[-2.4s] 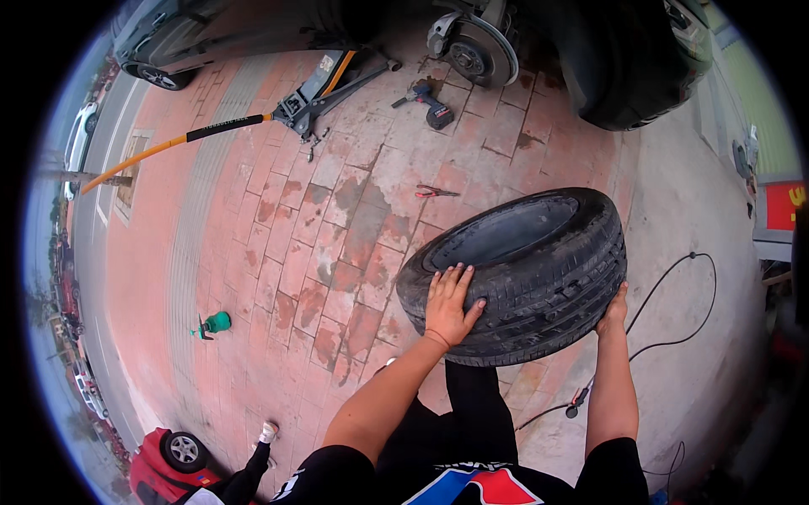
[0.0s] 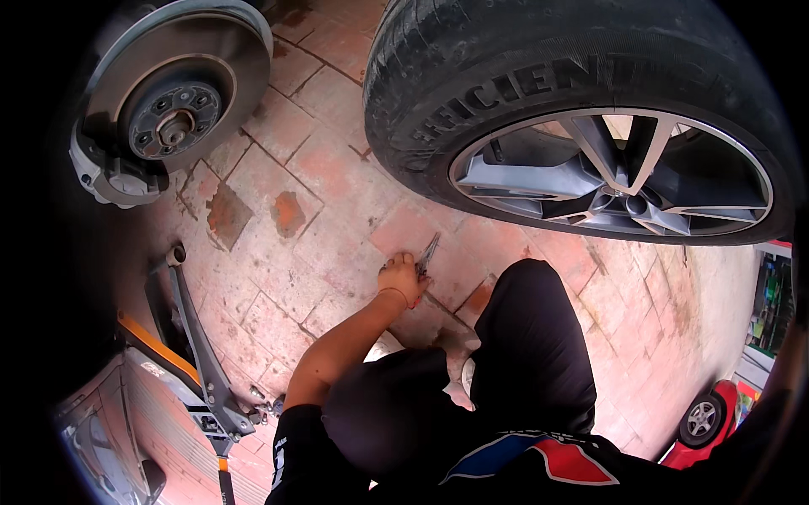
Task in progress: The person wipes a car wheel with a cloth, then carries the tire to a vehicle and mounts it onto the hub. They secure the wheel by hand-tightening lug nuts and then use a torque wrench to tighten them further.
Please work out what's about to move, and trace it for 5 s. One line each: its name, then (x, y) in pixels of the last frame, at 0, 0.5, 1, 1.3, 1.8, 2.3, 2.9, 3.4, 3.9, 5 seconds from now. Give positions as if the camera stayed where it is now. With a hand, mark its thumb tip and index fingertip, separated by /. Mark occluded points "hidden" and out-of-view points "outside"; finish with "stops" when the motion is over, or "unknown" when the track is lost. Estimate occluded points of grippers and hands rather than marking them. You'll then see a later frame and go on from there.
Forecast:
car wheel with black tire and alloy rim: hidden hidden (583, 93) (658, 103) (585, 94) hidden (123, 320) (212, 237) (194, 242) (170, 223)
red-handled pliers: (426, 258) (301, 349) hidden hidden hidden hidden (298, 385) stops
left hand: (424, 279)/(410, 265) (299, 365)/(294, 354) (294, 346)/(275, 320) (353, 83)/outside (208, 357)/(177, 306) unknown

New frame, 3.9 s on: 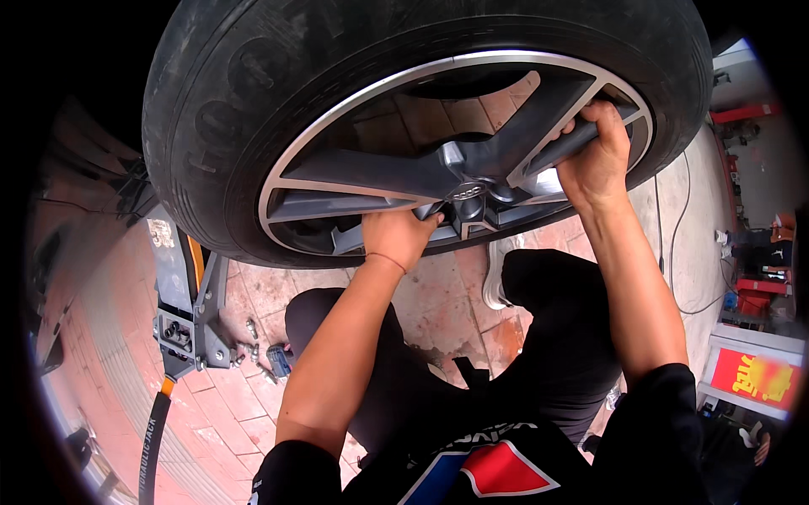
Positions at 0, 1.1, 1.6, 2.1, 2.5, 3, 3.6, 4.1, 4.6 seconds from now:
car wheel with black tire and alloy rim: (436, 139) (444, 108) (465, 122) (464, 93) (471, 98) (453, 71) (458, 75) (468, 98) (475, 86)
left hand: (438, 217)/(421, 196) (414, 206)/(387, 174) (413, 167)/(391, 130) (419, 137)/(400, 102) (420, 131)/(393, 102) (488, 132)/(445, 116) (490, 117)/(446, 108) (489, 112)/(452, 116) (489, 102)/(459, 110)
right hand: (585, 98)/(571, 100) (569, 64)/(565, 78) (557, 31)/(559, 44) (555, 8)/(554, 13) (583, 32)/(579, 42) (583, 53)/(579, 56) (552, 24)/(543, 25) (580, 37)/(565, 34) (588, 38)/(580, 29)

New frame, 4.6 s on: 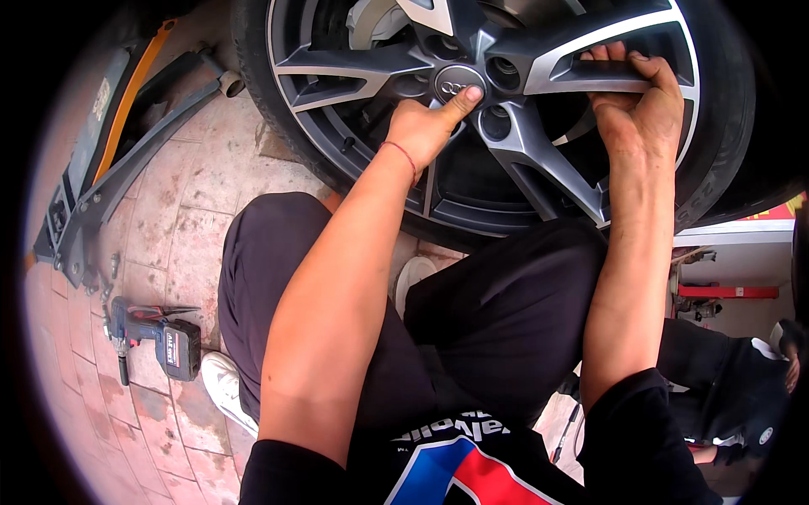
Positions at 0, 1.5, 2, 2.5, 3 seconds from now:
left hand: (486, 97)/(443, 115) (483, 91)/(442, 102) (481, 96)/(443, 102) (473, 118)/(439, 109) (475, 146)/(441, 139)
right hand: (634, 61)/(627, 52) (633, 74)/(626, 66) (637, 80)/(632, 71) (627, 116)/(628, 98) (623, 119)/(610, 102)

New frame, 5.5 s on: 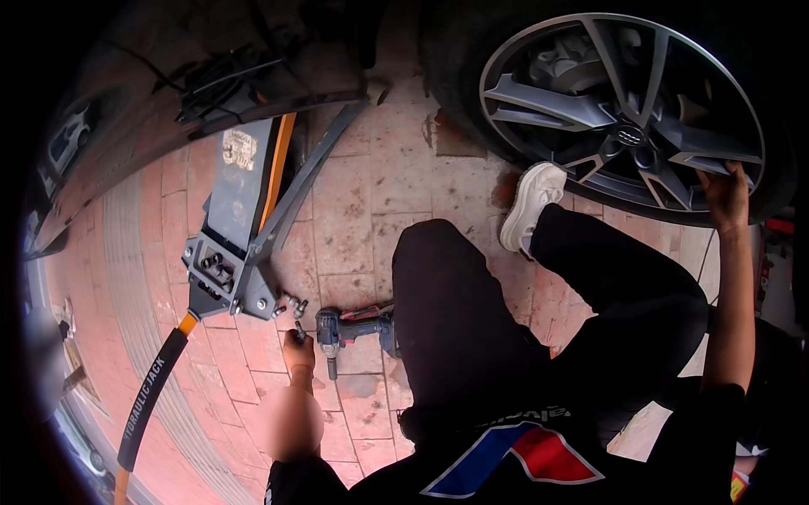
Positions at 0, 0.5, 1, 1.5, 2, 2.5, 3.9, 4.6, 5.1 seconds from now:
black deep socket: (332, 367) (332, 367) (332, 367) (332, 367) (332, 367) (332, 367) (330, 369) (329, 367) (322, 381)
silver lug bolt: (300, 331) (637, 172) (606, 172) (604, 154) stops
silver lug bolt: (295, 337) (564, 171) (516, 146) hidden hidden hidden hidden hidden hidden
left hand: (308, 336)/(300, 333) (600, 189)/(590, 154) (542, 160)/(528, 135) (338, 296)/(337, 300) (336, 277)/(336, 276) (333, 279)/(333, 279) (329, 342)/(329, 345) (339, 364)/(334, 364) (330, 358)/(329, 374)
right hand: (727, 158)/(720, 149) (569, 208)/(563, 189) (581, 181)/(573, 179) (587, 158)/(582, 168) (592, 147)/(593, 157) (588, 151)/(586, 157) (611, 144)/(601, 142) (612, 153)/(598, 153) (612, 152)/(595, 153)

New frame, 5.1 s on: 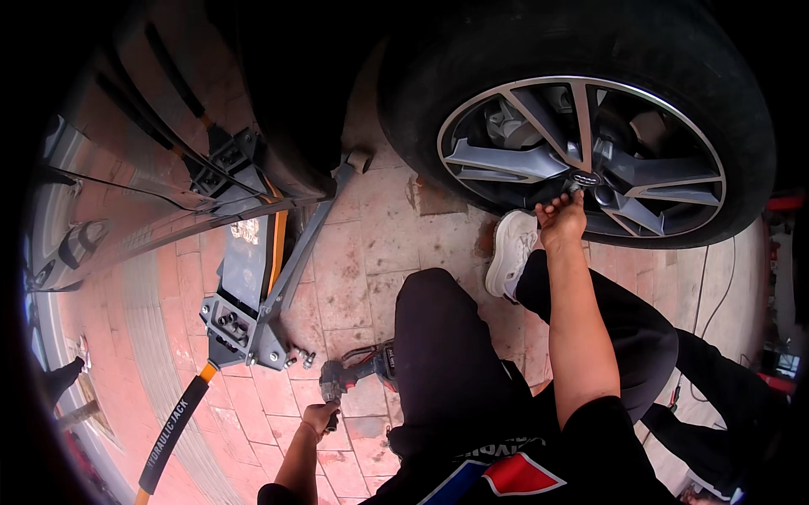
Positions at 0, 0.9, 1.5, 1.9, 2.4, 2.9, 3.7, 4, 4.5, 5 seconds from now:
cordless impact wrench: (358, 372) (355, 372) (361, 390) stops
black deep socket: (331, 422) (320, 432) (440, 323) (577, 215) (572, 210) (568, 209) (568, 210) (554, 230) (655, 293) (603, 285)
left hand: (338, 402)/(338, 416) (332, 412)/(333, 423) (443, 341)/(426, 262) (657, 118)/(689, 55) (693, 94)/(709, 24) (680, 79)/(694, 16) (687, 88)/(695, 14) (708, 106)/(711, 32) (685, 225)/(615, 187) (656, 265)/(621, 187)
right hand: (580, 191)/(563, 196) (580, 192)/(565, 197) (443, 310)/(438, 309) (566, 225)/(565, 224) (571, 218)/(553, 212) (567, 219)/(543, 216) (567, 216)/(546, 209) (555, 239)/(541, 235) (620, 294)/(630, 255) (593, 260)/(575, 246)

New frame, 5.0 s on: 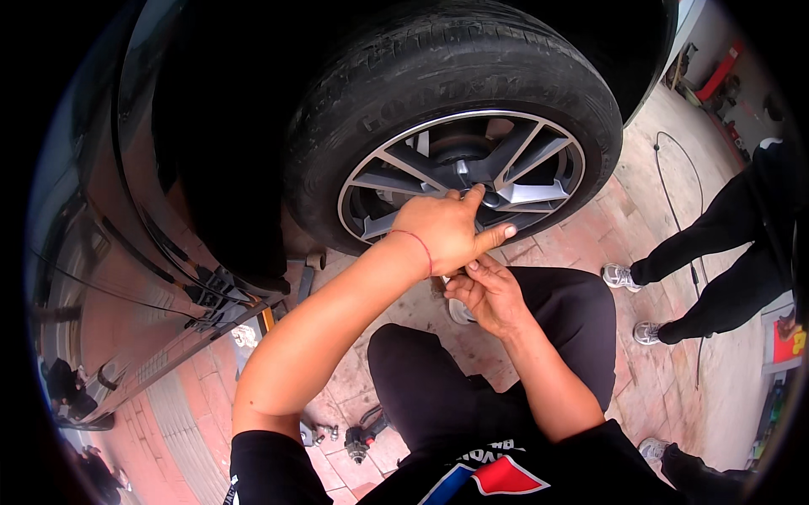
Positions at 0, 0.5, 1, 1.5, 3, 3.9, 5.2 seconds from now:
black deep socket: (458, 270) (491, 208) (490, 199) (491, 200) (491, 200) (491, 196) (488, 215)
left hand: (512, 231)/(469, 192) (486, 88)/(476, 27) (483, 88)/(476, 25) (481, 88)/(470, 25) (481, 86)/(468, 23) (478, 86)/(461, 19) (266, 191)/(273, 185)
right hand: (472, 256)/(456, 254) (497, 220)/(498, 215) (504, 197)/(474, 209) (501, 204)/(470, 215) (498, 200)/(473, 211) (496, 193)/(480, 208) (624, 163)/(611, 155)

